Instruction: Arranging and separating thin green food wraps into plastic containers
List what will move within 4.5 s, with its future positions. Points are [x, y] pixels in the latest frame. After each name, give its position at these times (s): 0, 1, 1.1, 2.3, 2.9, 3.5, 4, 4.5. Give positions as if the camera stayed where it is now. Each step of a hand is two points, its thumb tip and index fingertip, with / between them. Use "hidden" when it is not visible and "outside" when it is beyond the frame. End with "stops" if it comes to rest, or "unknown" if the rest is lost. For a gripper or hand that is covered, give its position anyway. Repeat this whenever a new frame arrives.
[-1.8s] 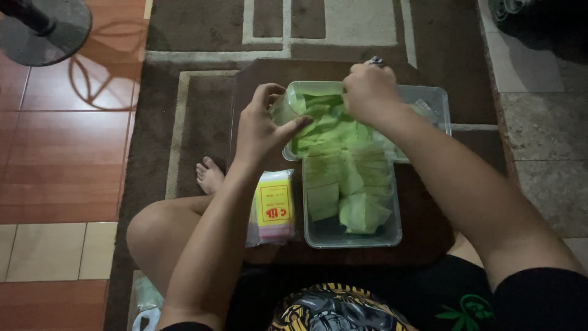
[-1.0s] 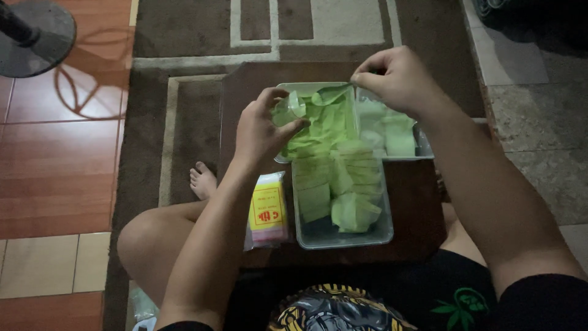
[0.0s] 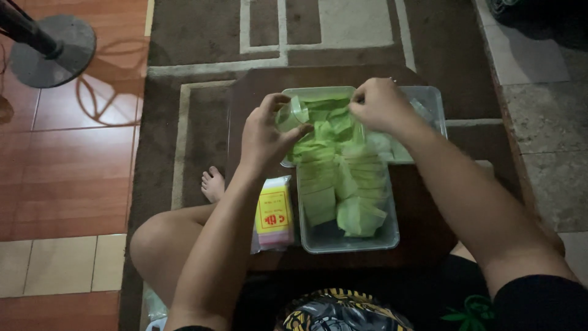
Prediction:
small green plastic spoon: [341, 111] [342, 102] [341, 112] [343, 107] [339, 98] [336, 104] [342, 118] [342, 118]
small clear pouch with green filling: [292, 115] [291, 113] [292, 114] [288, 115] [293, 115] [285, 121] [296, 147] [366, 180]
left hand: [310, 129]/[288, 101] [308, 126]/[288, 98] [307, 130]/[288, 100] [304, 126]/[284, 105] [308, 130]/[291, 105] [304, 131]/[284, 110] [314, 159]/[294, 133] [386, 201]/[369, 169]
right hand: [355, 111]/[353, 114] [355, 97]/[357, 98] [350, 110]/[352, 111] [355, 102]/[359, 101] [366, 89]/[362, 88] [351, 98]/[357, 97] [356, 111]/[359, 87] [350, 205]/[361, 149]

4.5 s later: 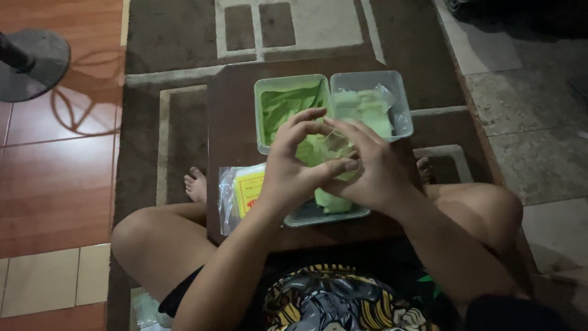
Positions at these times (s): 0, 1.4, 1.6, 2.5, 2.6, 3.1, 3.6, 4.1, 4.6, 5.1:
small clear pouch with green filling: [333, 147] [328, 144] [326, 146] [317, 144] [317, 144] hidden hidden hidden hidden hidden
small clear pouch with green filling: hidden hidden hidden hidden hidden hidden hidden hidden [329, 188] [318, 191]
left hand: [350, 163]/[334, 135] [290, 179]/[279, 164] [289, 179]/[281, 166] [322, 201]/[310, 192] [312, 198]/[302, 184] [288, 192]/[280, 179] [282, 191]/[283, 170] [288, 185]/[289, 188] [313, 193]/[297, 188] [327, 205]/[304, 206]
right hand: [322, 174]/[326, 121] [332, 158]/[341, 148] [327, 156]/[335, 135] [322, 161]/[320, 110] [321, 164]/[317, 107] [349, 180]/[368, 138] [358, 179]/[377, 147] [362, 181]/[380, 151] [333, 204]/[353, 169] [313, 206]/[305, 182]

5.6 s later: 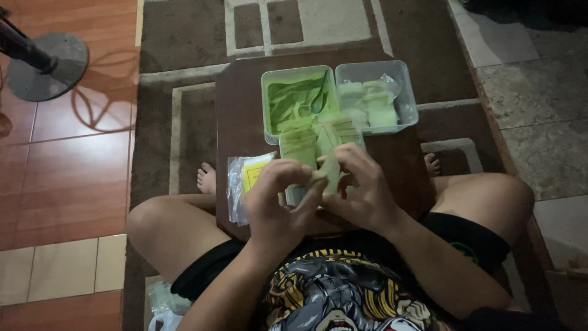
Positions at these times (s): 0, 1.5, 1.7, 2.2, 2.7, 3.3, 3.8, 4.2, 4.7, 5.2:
small green plastic spoon: [320, 98] [318, 101] [318, 101] [313, 91] [306, 79] [316, 74] [315, 76] [316, 84] [314, 77] [302, 77]
small clear pouch with green filling: [329, 171] [221, 150] [223, 150] [225, 148] [244, 113] [259, 87] [261, 89] [263, 90] [266, 93] [277, 93]
left hand: [320, 180]/[308, 173] [231, 156]/[218, 135] [231, 155]/[217, 138] [242, 155]/[219, 135] [267, 123]/[240, 93] [277, 91]/[259, 77] [278, 90]/[265, 82] [279, 95]/[266, 81] [282, 98]/[271, 77] [291, 101]/[281, 74]
right hand: [318, 185]/[320, 160] [320, 89]/[322, 82] [332, 80]/[330, 85] [313, 98]/[315, 99] [329, 71]/[326, 75] [339, 63]/[337, 71] [336, 61]/[333, 70] [336, 76]/[334, 75] [336, 70]/[333, 72] [320, 66]/[321, 73]

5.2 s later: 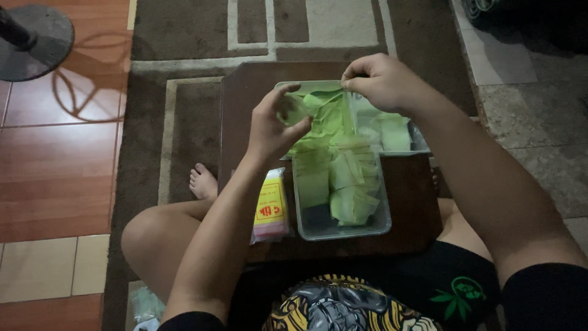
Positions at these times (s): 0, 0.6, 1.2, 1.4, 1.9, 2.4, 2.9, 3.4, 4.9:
small green plastic spoon: [323, 96] [338, 88] [337, 95] [331, 97] [332, 100] [322, 91] [325, 82] [329, 70] [342, 108]
small clear pouch with green filling: [294, 109] [302, 110] [302, 109] [304, 110] [316, 111] [310, 111] [314, 108] [314, 103] [355, 175]
left hand: [308, 118]/[300, 89] [294, 106]/[301, 96] [302, 109]/[300, 97] [303, 107]/[306, 98] [312, 105]/[318, 98] [308, 102]/[311, 90] [320, 103]/[318, 83] [314, 94]/[311, 78] [355, 169]/[352, 165]
right hand: [343, 85]/[344, 92] [360, 80]/[358, 88] [359, 84]/[356, 93] [355, 87]/[353, 96] [355, 84]/[352, 97] [332, 74]/[332, 73] [327, 64]/[336, 41] [347, 40]/[352, 28] [359, 173]/[362, 173]

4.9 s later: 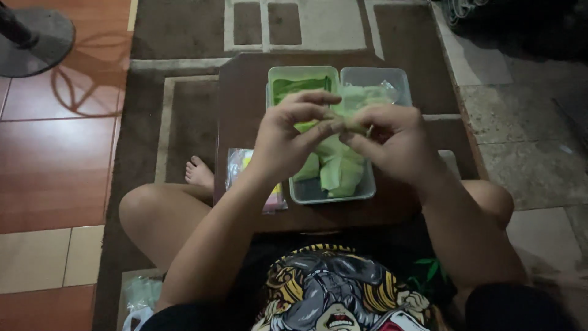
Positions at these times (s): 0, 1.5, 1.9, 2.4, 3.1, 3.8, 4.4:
small clear pouch with green filling: [340, 131] [402, 148] [399, 150] [398, 151] [400, 153] [402, 156] [406, 156]
left hand: [339, 123]/[337, 120] [324, 107]/[320, 106] [334, 108]/[328, 112] [332, 120]/[338, 115] [330, 125]/[335, 121] [334, 125]/[334, 122] [313, 128]/[323, 114]
right hand: [344, 131]/[346, 130] [414, 149]/[416, 149] [411, 152]/[411, 154] [409, 151]/[410, 154] [410, 153]/[412, 156] [412, 155]/[414, 157] [413, 157]/[417, 158]

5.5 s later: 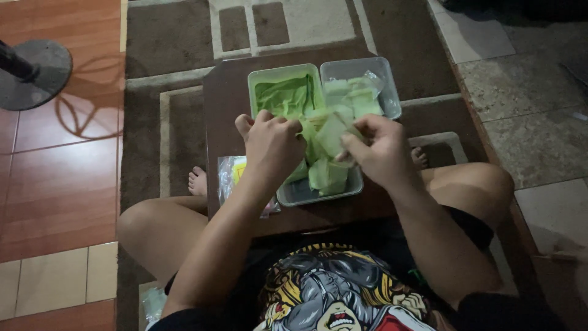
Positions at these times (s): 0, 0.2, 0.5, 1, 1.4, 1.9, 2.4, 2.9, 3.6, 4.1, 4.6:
small clear pouch with green filling: [336, 134] [320, 134] [321, 130] [311, 132] [311, 131] hidden hidden hidden hidden hidden hidden
left hand: [302, 140]/[296, 138] [299, 142]/[295, 143] [300, 144]/[297, 140] [304, 147]/[302, 135] [308, 144]/[307, 133] [312, 160]/[325, 126] [321, 136]/[324, 137] [327, 153]/[337, 138] [313, 134]/[328, 122] [316, 174]/[314, 132] [320, 178]/[310, 149]
right hand: [340, 140]/[341, 139] [329, 135]/[334, 137] [328, 129]/[329, 127] [313, 139]/[315, 126] [313, 149]/[310, 109] [335, 187]/[349, 181] [342, 180]/[354, 191] [343, 179]/[357, 189] [338, 185]/[343, 189] [342, 180]/[340, 179] [346, 177]/[353, 148]

